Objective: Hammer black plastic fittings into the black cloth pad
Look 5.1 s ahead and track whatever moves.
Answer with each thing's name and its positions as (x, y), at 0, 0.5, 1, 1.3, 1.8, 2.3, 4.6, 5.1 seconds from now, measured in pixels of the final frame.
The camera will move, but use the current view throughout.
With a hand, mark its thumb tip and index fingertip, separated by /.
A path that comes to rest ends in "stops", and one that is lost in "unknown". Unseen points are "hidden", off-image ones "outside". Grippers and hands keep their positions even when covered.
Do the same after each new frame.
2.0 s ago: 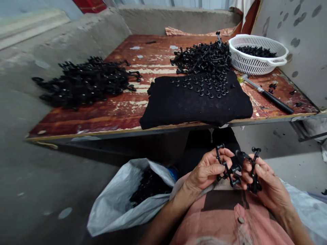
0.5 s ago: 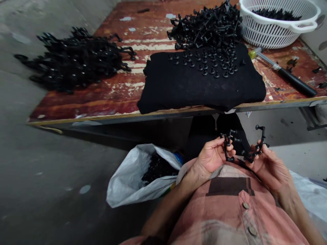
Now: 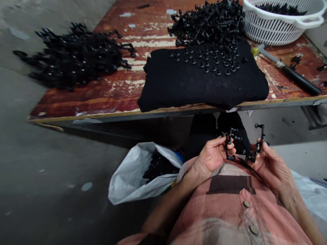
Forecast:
bunch of black plastic fittings: (244, 146) (243, 148) (244, 145) (246, 143) (241, 146) (237, 152) (293, 61) (307, 60)
left hand: (225, 138)/(229, 138) (223, 139)/(226, 136) (229, 142)/(228, 134) (231, 135)/(230, 127) (243, 137)/(242, 141) (242, 145)/(239, 143) unknown
right hand: (263, 144)/(260, 141) (256, 146)/(255, 143) (257, 146)/(255, 146) (256, 152)/(252, 151) (242, 157)/(238, 153) (239, 154)/(238, 147) (299, 61)/(303, 55) (278, 70)/(279, 64)

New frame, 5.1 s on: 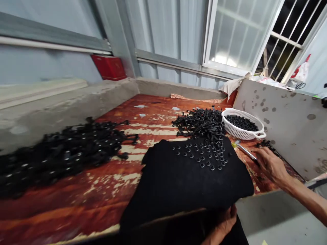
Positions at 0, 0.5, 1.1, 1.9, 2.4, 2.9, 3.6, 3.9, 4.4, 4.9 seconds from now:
black plastic fitting: hidden hidden hidden hidden hidden hidden (236, 147) (224, 170) (209, 184) (192, 171)
right hand: (253, 158)/(252, 153) (225, 146)/(225, 140) unknown

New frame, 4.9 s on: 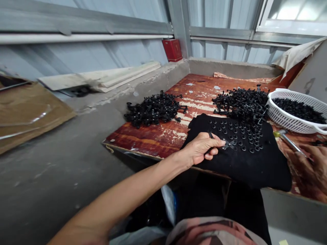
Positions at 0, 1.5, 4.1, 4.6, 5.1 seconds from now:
small mallet with yellow tip: (296, 148) hidden hidden hidden (270, 164)
left hand: (229, 143)/(218, 141) (221, 142)/(216, 137) (228, 142)/(225, 140) (228, 142)/(224, 140) (229, 141)/(222, 138)

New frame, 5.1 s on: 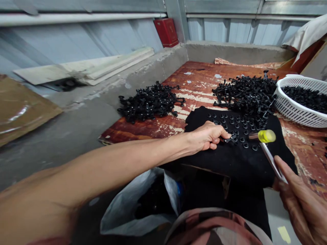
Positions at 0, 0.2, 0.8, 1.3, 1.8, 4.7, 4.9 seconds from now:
small mallet with yellow tip: (276, 169) (260, 157) (261, 155) (268, 155) (273, 152) hidden hidden
black plastic fitting: (227, 140) (227, 138) (227, 139) (226, 141) (226, 140) (213, 152) (215, 151)
left hand: (229, 137)/(221, 135) (229, 137)/(221, 134) (230, 143)/(224, 137) (228, 141)/(221, 136) (227, 139)/(223, 137) (226, 143)/(219, 147) (232, 142)/(226, 148)
right hand: (279, 187)/(276, 159) (271, 177)/(262, 150) (271, 173)/(260, 148) (274, 174)/(268, 147) (275, 171)/(270, 142) unknown

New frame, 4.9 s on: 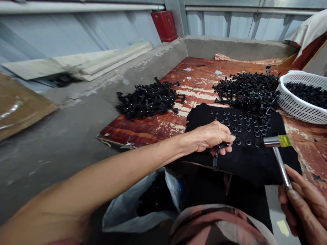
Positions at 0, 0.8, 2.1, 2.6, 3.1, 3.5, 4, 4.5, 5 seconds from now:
small mallet with yellow tip: hidden (280, 179) (263, 162) (271, 162) (273, 162) (279, 166) (276, 163) (279, 167) (281, 171)
black plastic fitting: (219, 148) (222, 150) (221, 153) (221, 152) (221, 152) (222, 152) (221, 148) (213, 145) (232, 143)
left hand: (235, 139)/(230, 145) (238, 141)/(234, 146) (238, 143)/(232, 149) (235, 144)/(233, 149) (233, 144)/(232, 151) (234, 144)/(232, 152) (228, 137)/(226, 137) (207, 149)/(218, 143) (236, 142)/(231, 149)

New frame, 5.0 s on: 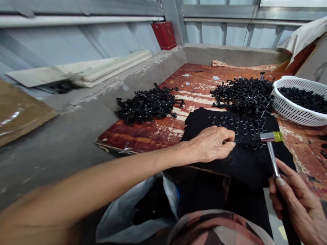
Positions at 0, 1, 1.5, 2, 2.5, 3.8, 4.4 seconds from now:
small mallet with yellow tip: (276, 173) (278, 174) (277, 168) (291, 166) (289, 170) (292, 177) (292, 176)
black plastic fitting: (228, 146) (239, 149) (239, 149) (240, 153) (240, 155) (235, 165) (237, 164)
left hand: (232, 145)/(227, 152) (241, 143)/(239, 150) (240, 143)/(237, 150) (241, 144)/(237, 151) (240, 144)/(236, 152) (249, 142)/(244, 150) (251, 143)/(245, 150)
right hand: (277, 180)/(274, 161) (280, 179)/(275, 160) (278, 181)/(275, 159) (287, 183)/(288, 156) (283, 182)/(283, 156) (292, 179)/(293, 159) (293, 181)/(294, 161)

